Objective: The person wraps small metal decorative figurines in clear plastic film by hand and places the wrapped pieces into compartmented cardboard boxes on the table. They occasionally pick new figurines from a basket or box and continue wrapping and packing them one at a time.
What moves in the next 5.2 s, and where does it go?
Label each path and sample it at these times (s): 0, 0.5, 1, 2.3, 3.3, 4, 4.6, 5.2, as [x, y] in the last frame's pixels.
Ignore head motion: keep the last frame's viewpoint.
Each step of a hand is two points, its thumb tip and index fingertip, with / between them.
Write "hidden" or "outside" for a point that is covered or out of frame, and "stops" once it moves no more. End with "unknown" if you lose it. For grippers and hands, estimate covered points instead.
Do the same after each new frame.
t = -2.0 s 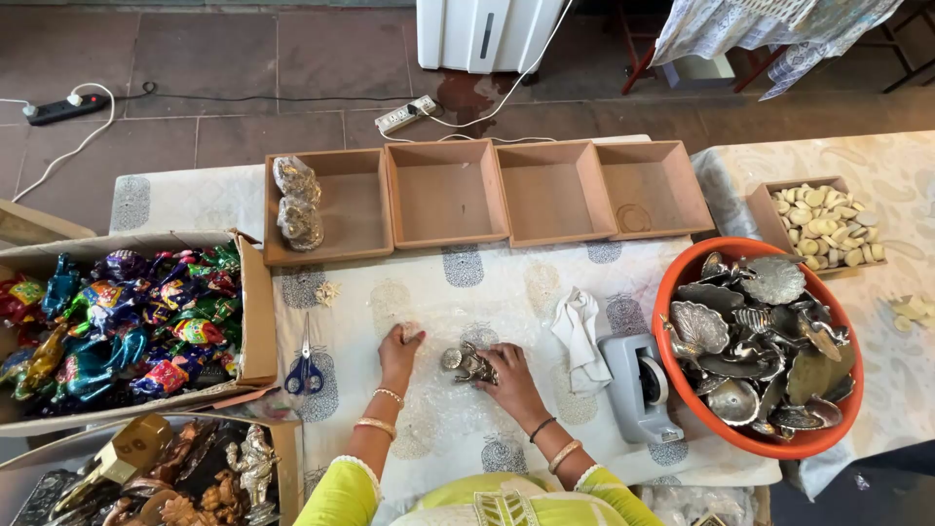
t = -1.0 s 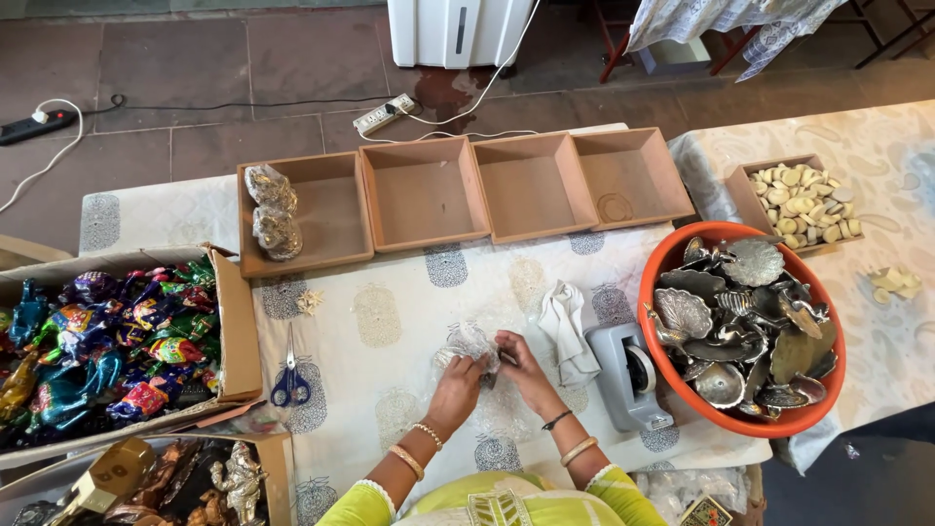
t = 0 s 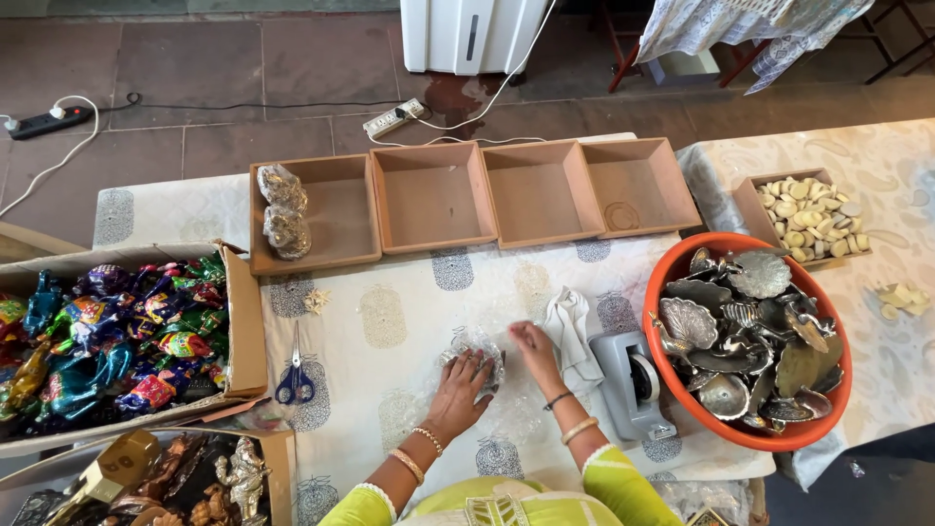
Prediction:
clear plastic film sheet: [479, 370] [476, 363] [476, 375] [466, 386] [473, 378] [486, 382] [484, 380] [493, 384]
left hand: [489, 397]/[490, 358] [486, 401]/[490, 360] [471, 390]/[487, 370] [427, 411]/[434, 389] [450, 394]/[460, 387] [479, 379]/[481, 370] [483, 367]/[478, 359] [487, 377]/[493, 366]
right hand: [506, 334]/[505, 331] [476, 339]/[486, 310] [495, 361]/[481, 354] [489, 389]/[475, 372] [490, 389]/[478, 374] [495, 391]/[491, 379] [506, 387]/[490, 372] [505, 391]/[506, 370]

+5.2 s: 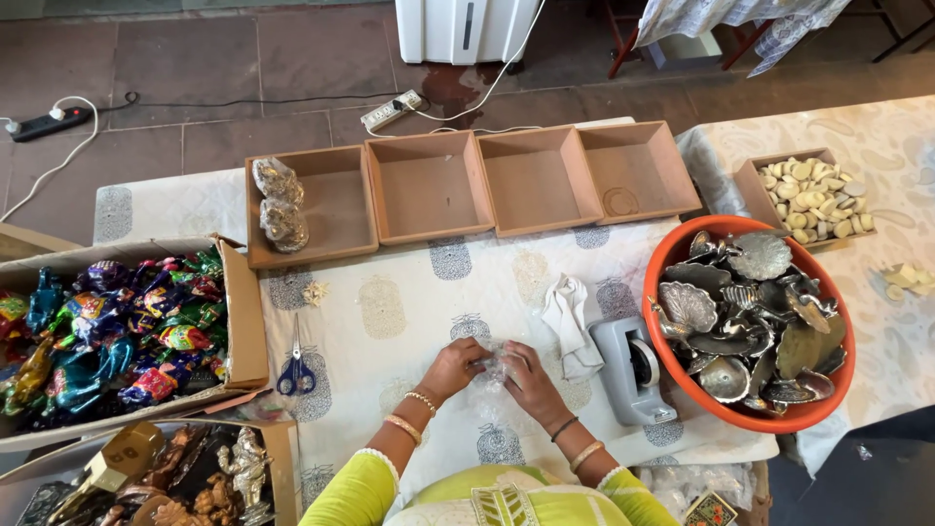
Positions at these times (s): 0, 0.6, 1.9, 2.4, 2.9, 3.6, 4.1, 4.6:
clear plastic film sheet: [489, 374] [494, 368] [492, 369] [494, 368] [482, 361] [484, 360] stops
left hand: [483, 368]/[489, 356] [483, 369]/[487, 360] [489, 371]/[484, 362] [490, 364]/[489, 359] [471, 352]/[473, 346] [475, 383]/[490, 360] stops
right hand: [502, 380]/[502, 360] [500, 406]/[493, 389] [498, 367]/[507, 358] [498, 361]/[503, 345] [492, 355]/[499, 349] [500, 348]/[500, 346] [506, 365]/[527, 317] [508, 370]/[505, 361]

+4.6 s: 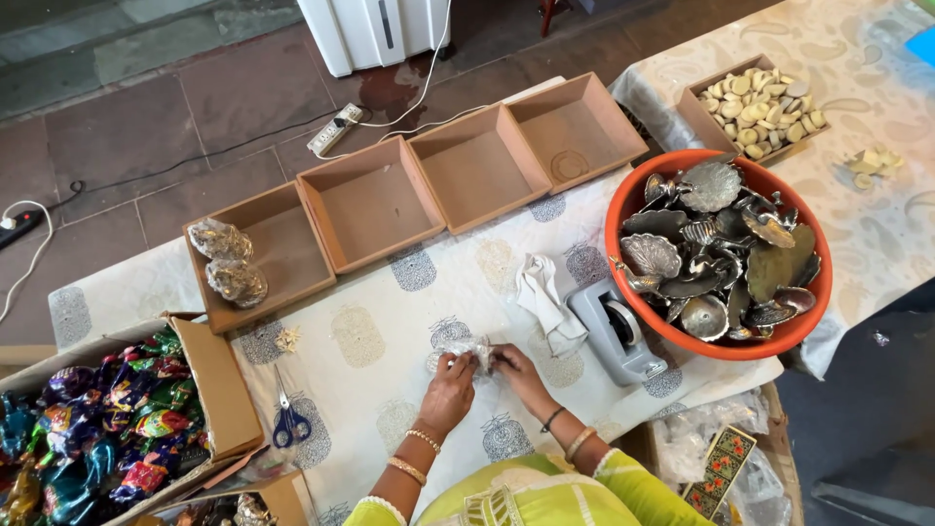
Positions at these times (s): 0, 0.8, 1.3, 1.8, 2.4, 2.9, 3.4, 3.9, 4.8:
right hand: [494, 363]/[489, 356] [480, 377]/[478, 368] [494, 346]/[489, 349] [480, 363]/[479, 356] [486, 356]/[481, 347] [485, 350]/[477, 346] [471, 383]/[476, 357] [477, 372]/[479, 352] [522, 370]/[519, 348]

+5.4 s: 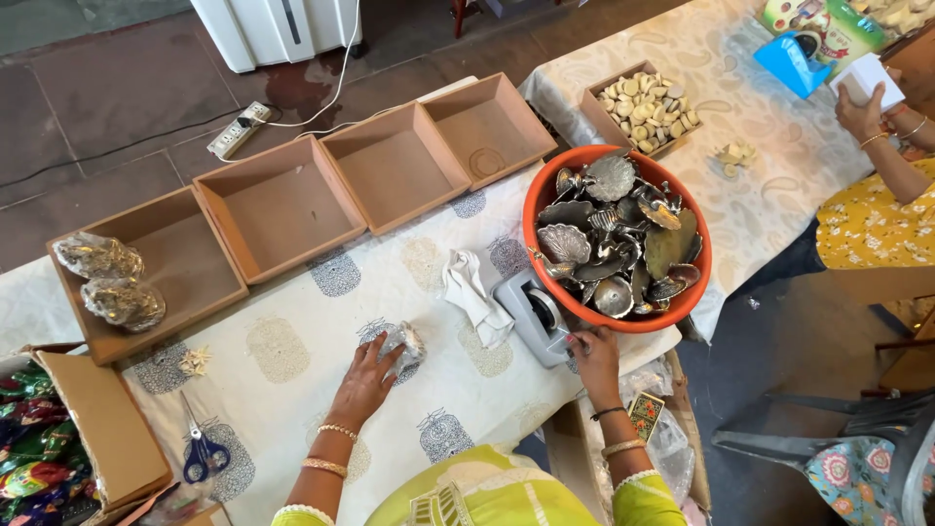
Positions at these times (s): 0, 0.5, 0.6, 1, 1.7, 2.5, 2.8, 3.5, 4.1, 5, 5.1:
small silver metal figurine: [400, 346] [400, 348] [398, 346] [396, 352] [395, 356] [382, 354] [386, 352] [392, 351] [391, 349] [396, 353] [401, 350]
clear plastic film sheet: [402, 346] [402, 348] [400, 346] [397, 352] [395, 355] [382, 354] [386, 352] [392, 351] [391, 349] [396, 353] [401, 350]
strip of clear tape: hidden [573, 345] [579, 346] [577, 363] [404, 350] [389, 344] [394, 342] hidden hidden hidden hidden
left hand: [395, 376]/[403, 345] [394, 376]/[402, 346] [393, 376]/[401, 345] [393, 378]/[402, 347] [390, 382]/[397, 353] [384, 382]/[398, 352] [384, 381]/[393, 349] [387, 387]/[382, 348] [387, 382]/[396, 351] [393, 379]/[382, 352] [398, 372]/[379, 348]
right hand: [570, 339]/[573, 333] [579, 341]/[578, 335] [583, 347]/[583, 335] [580, 364]/[578, 363] [405, 355]/[407, 357] [396, 346]/[394, 344] [396, 346]/[397, 335] [398, 349]/[402, 330] [394, 342]/[404, 328] [406, 353]/[411, 328] [420, 346]/[421, 323]

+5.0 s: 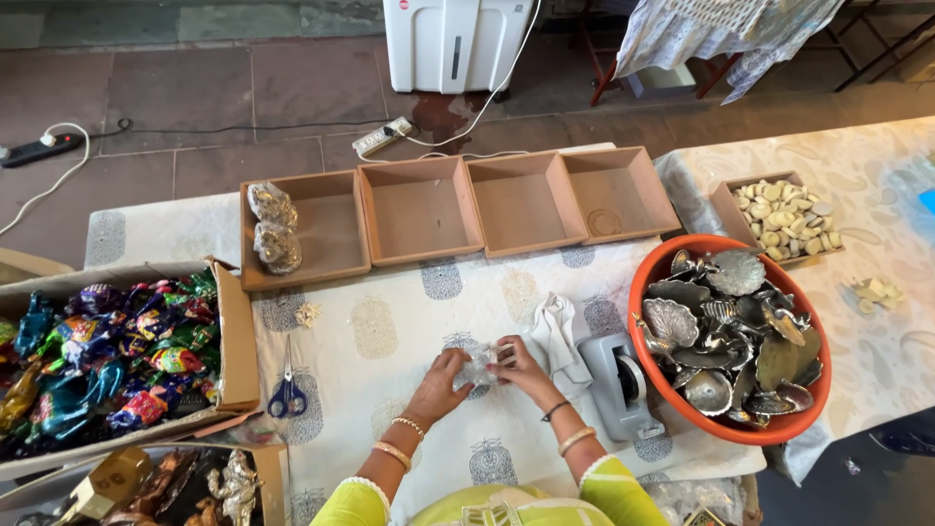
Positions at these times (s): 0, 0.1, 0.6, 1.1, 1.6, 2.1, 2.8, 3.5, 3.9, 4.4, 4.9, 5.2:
strip of clear tape: hidden hidden hidden hidden hidden hidden hidden [650, 417] [651, 422] [646, 441] [535, 388] [477, 352]
left hand: [471, 386]/[470, 358] [476, 382]/[466, 354] [480, 366]/[476, 351] [477, 367]/[475, 351] [478, 378]/[475, 356] [476, 377]/[481, 357] [475, 385]/[484, 355] stops
right hand: [488, 367]/[498, 346] [503, 366]/[509, 345] [496, 385]/[500, 351] [483, 355]/[485, 350] [476, 354]/[475, 342] [480, 343]/[473, 343] [666, 424]/[658, 423] [653, 416]/[656, 415] [658, 425]/[660, 418] [653, 441]/[648, 441] [535, 398]/[537, 393] [482, 352]/[486, 348]

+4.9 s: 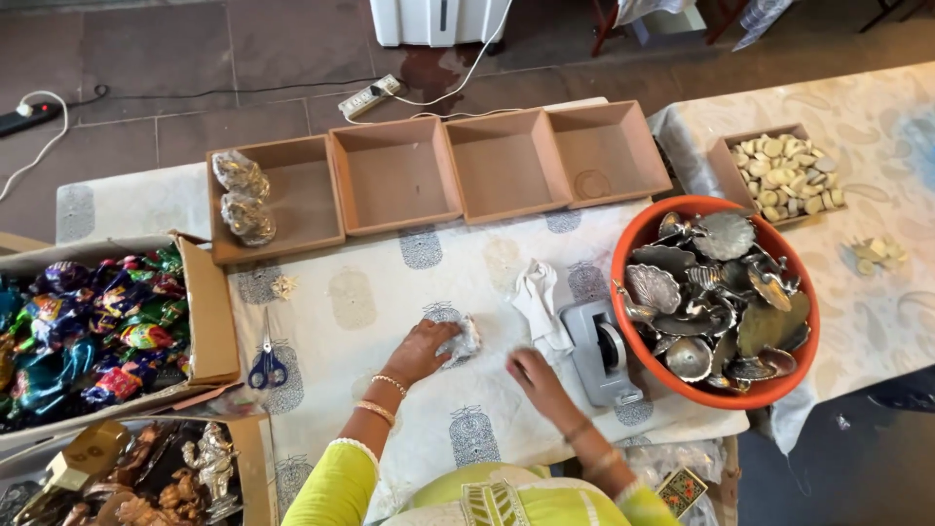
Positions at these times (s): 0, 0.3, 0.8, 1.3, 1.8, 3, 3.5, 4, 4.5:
strip of clear tape: [510, 359] [450, 324] [447, 323] [453, 322] hidden hidden hidden hidden hidden
left hand: [448, 357]/[459, 331] [447, 357]/[455, 332] [445, 357]/[453, 333] [444, 357]/[453, 330] [442, 356]/[454, 330] [457, 355]/[460, 323] [462, 355]/[458, 317] [466, 384]/[458, 319] [437, 347]/[432, 333]
right hand: [509, 369]/[512, 364] [455, 324]/[459, 321] [454, 325]/[454, 321] [462, 325]/[458, 315] [453, 318]/[448, 318] [463, 353]/[471, 336] [467, 347]/[468, 327] [479, 335]/[463, 347] [474, 328]/[456, 335]

